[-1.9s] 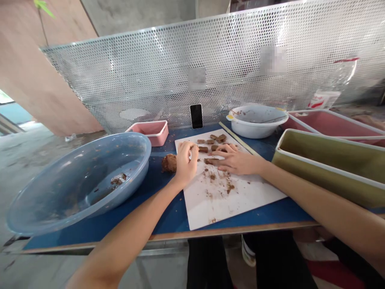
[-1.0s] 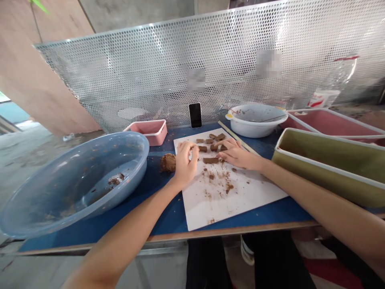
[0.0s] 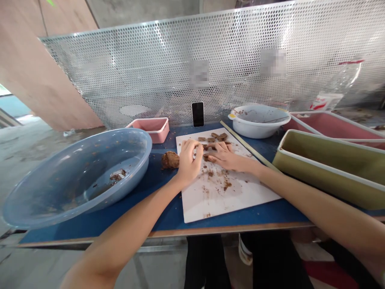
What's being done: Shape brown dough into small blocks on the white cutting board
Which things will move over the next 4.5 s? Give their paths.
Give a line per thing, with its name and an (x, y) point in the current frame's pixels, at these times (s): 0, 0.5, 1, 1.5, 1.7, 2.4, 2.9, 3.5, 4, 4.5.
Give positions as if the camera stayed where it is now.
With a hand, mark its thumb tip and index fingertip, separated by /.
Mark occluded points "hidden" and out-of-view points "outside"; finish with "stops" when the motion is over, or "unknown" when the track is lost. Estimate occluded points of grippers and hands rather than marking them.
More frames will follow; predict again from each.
right hand: (208, 158)/(204, 160) (208, 162)/(201, 157) (207, 164)/(203, 160) (208, 165)/(203, 160) (208, 165)/(203, 159) (208, 166)/(204, 157) (208, 166)/(204, 157) (218, 165)/(210, 159) (219, 164)/(215, 165) (221, 158)/(214, 160)

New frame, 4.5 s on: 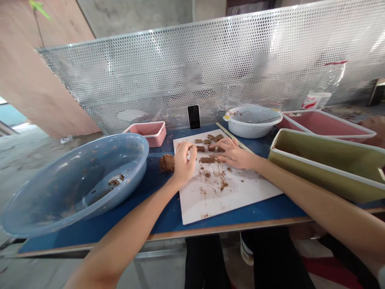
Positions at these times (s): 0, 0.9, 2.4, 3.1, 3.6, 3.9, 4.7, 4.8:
left hand: (194, 146)/(195, 153) (195, 160)/(201, 163) (193, 162)/(200, 165) (202, 160)/(201, 151) (202, 159)/(200, 151) (203, 159)/(201, 150) (195, 153)/(197, 150) (192, 152)/(197, 150)
right hand: (217, 159)/(211, 161) (220, 160)/(219, 162) (218, 163)/(216, 165) unknown

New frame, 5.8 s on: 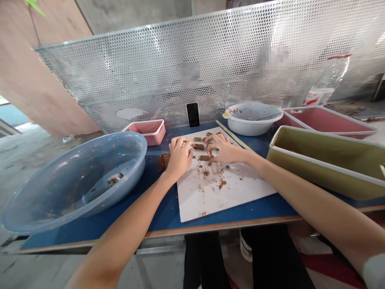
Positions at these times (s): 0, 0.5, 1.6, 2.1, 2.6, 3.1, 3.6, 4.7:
left hand: (189, 149)/(194, 147) (190, 149)/(194, 148) (204, 145)/(198, 158) (193, 146)/(195, 148) (192, 149)/(195, 148) (193, 151)/(195, 149) stops
right hand: (206, 162)/(211, 159) (208, 166)/(210, 167) (204, 151)/(203, 151) (204, 150)/(205, 151) (207, 150)/(208, 150) (213, 155)/(211, 158) (213, 154)/(212, 159) (213, 152)/(214, 154)

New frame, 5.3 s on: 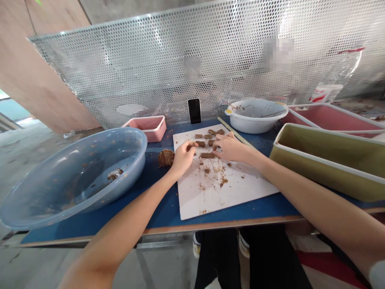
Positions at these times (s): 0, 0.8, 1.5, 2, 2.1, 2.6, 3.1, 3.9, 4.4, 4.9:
left hand: (193, 149)/(197, 147) (201, 154)/(207, 155) (201, 156)/(208, 153) (200, 155)/(207, 153) (200, 155)/(206, 152) (199, 155)/(206, 152) (198, 154)/(204, 150) (198, 154)/(205, 150) (202, 156)/(210, 154) (204, 157)/(212, 155)
right hand: (212, 150)/(214, 151) (222, 148)/(216, 150) (224, 157)/(212, 160) (225, 158)/(215, 163) (226, 158)/(215, 162) (227, 156)/(216, 162) (223, 160)/(212, 163) (220, 153)/(211, 152) stops

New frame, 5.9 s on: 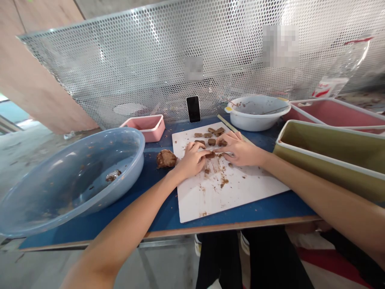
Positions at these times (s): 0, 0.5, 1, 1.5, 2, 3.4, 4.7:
right hand: (223, 153)/(213, 154) (293, 134)/(294, 132) (269, 125)/(260, 122) (222, 156)/(211, 150) (223, 158)/(209, 153) (220, 156)/(215, 154) (212, 152)/(213, 153)

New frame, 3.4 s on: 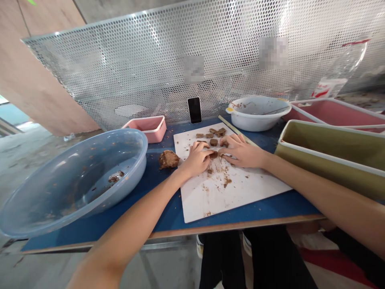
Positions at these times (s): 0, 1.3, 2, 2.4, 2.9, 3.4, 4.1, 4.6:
left hand: (208, 156)/(216, 154) (203, 154)/(209, 153) (203, 154)/(210, 153) (204, 155)/(211, 153) (205, 156)/(214, 154) (206, 156)/(214, 155) (203, 154)/(211, 153) (209, 147)/(210, 152)
right hand: (222, 156)/(218, 154) (214, 152)/(215, 154) (213, 153)/(215, 155) (220, 152)/(220, 153) (225, 153)/(218, 156) (222, 153)/(220, 157) (213, 153)/(212, 150) (212, 148)/(210, 146)

